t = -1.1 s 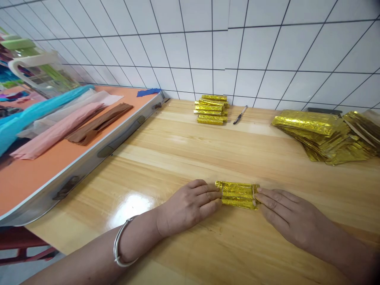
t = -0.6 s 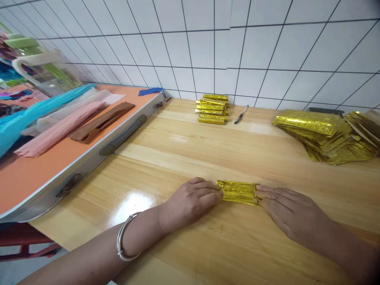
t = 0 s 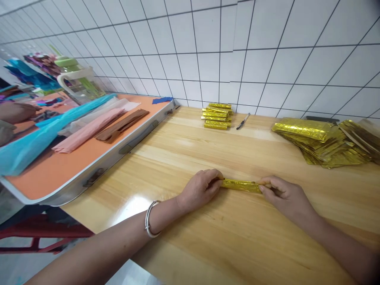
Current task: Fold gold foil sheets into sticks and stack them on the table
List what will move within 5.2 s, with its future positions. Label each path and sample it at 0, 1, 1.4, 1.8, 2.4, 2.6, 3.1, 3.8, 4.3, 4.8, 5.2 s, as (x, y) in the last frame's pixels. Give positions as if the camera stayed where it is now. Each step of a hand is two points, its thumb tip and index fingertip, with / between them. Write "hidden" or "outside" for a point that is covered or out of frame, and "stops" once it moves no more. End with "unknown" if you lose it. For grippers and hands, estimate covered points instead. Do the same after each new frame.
folded gold foil sheet: (240, 186) (241, 184) (241, 188) (241, 190) (242, 193) (242, 194) (241, 196) (247, 192) (247, 188) (244, 186) (244, 184)
left hand: (221, 181)/(224, 182) (223, 181)/(220, 179) (223, 183)/(223, 186) (222, 187)/(222, 190) (224, 192)/(219, 192) (223, 193)/(219, 194) (223, 195)/(218, 195) (220, 193)/(227, 193) (221, 190)/(224, 189) (221, 186)/(222, 189) (222, 186)/(222, 189)
right hand: (262, 188)/(259, 188) (262, 185)/(260, 182) (262, 187)/(261, 188) (262, 187)/(261, 189) (261, 188)/(257, 187) (262, 190)/(258, 190) (261, 194)/(256, 188) (266, 197)/(261, 193) (267, 198)/(265, 188) (270, 195)/(266, 189) (272, 196)/(264, 191)

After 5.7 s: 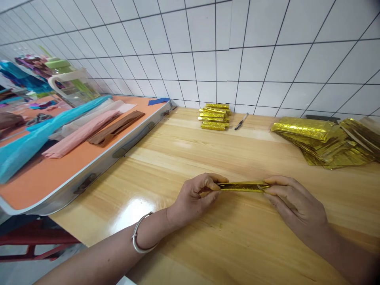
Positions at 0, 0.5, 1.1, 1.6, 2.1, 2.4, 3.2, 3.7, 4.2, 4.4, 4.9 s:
folded gold foil sheet: (243, 187) (246, 182) (243, 188) (242, 191) (243, 192) (242, 193) (245, 197) (242, 195) (247, 199) stops
left hand: (221, 193)/(219, 195) (227, 193)/(220, 192) (221, 192)/(219, 195) (219, 190)/(216, 191) (221, 192)/(221, 188) (221, 191)/(223, 195) (224, 189)/(223, 194) (224, 188)/(225, 189) (237, 209)/(239, 206) (244, 224)/(243, 211) (250, 250)/(250, 208)
right hand: (272, 197)/(266, 193) (275, 192)/(271, 188) (270, 197)/(269, 195) (270, 200)/(271, 187) (270, 200)/(262, 192) (271, 201)/(262, 197) (266, 195)/(262, 199) (265, 197)/(261, 197) (267, 197)/(257, 190) (264, 203)/(246, 195) (273, 210)/(259, 199)

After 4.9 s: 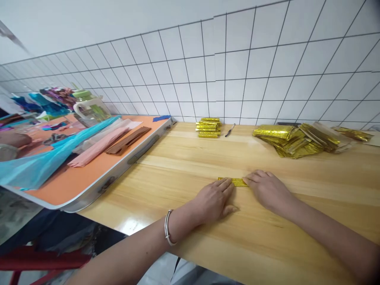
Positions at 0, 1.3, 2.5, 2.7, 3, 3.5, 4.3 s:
left hand: (238, 210)/(237, 186) (230, 203)/(232, 187) (227, 197)/(228, 189) (234, 199)/(235, 184) (239, 202)/(238, 182) (237, 212)/(237, 182) (238, 199)/(236, 178)
right hand: (254, 186)/(245, 181) (252, 199)/(247, 186) (253, 202)/(248, 185) (252, 201)/(248, 186) (249, 198)/(247, 185) (236, 207)/(232, 181) (244, 195)/(243, 182)

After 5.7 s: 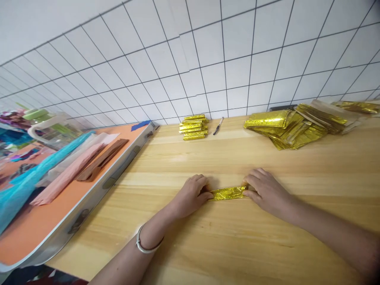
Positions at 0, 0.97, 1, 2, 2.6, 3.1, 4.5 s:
folded gold foil sheet: (228, 193) (234, 178) (234, 179) hidden (231, 180) (232, 180) (234, 178)
left hand: (211, 193)/(207, 193) (221, 188)/(221, 191) (221, 189)/(221, 191) (233, 212)/(233, 182) (221, 209)/(228, 186) (225, 195)/(229, 180) (218, 183)/(222, 177)
right hand: (245, 189)/(246, 189) (257, 186)/(253, 191) (257, 187)/(252, 191) (234, 205)/(230, 179) (248, 205)/(241, 181) (246, 196)/(239, 177) (253, 183)/(245, 176)

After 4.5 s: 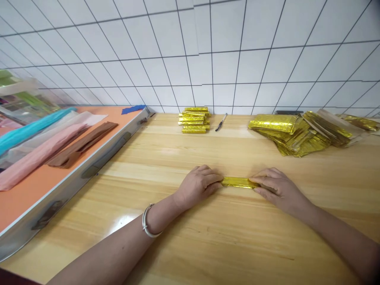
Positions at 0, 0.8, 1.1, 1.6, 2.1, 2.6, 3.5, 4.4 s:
left hand: (221, 186)/(225, 179) (218, 180)/(219, 180) (218, 180)/(217, 180) (220, 195)/(225, 190) (220, 193)/(221, 194) (217, 185)/(216, 190) (218, 184)/(216, 186) (230, 203)/(229, 199)
right hand: (258, 189)/(249, 181) (265, 194)/(257, 188) (261, 192)/(252, 184) (261, 190)/(253, 185) (258, 193)/(253, 191) (255, 186)/(259, 192) (254, 184)/(262, 189) (257, 192)/(241, 184)

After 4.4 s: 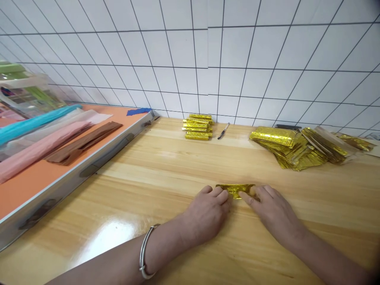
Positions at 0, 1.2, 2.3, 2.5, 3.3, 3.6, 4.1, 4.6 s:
folded gold foil sheet: (235, 191) (239, 194) (245, 197) (243, 201) (240, 201) (239, 201) (241, 199) (239, 197)
left hand: (230, 213)/(229, 208) (229, 203)/(226, 199) (227, 209)/(231, 203) (224, 210)/(230, 203) (227, 216)/(227, 212) (225, 219)/(231, 213) (224, 212)/(227, 211) (224, 206)/(225, 207)
right hand: (256, 202)/(241, 194) (260, 235)/(246, 235) (267, 202)/(256, 197) (265, 205)/(253, 198) (263, 202)/(256, 202) (263, 203)/(256, 202) (263, 202)/(258, 201) (260, 197)/(261, 202)

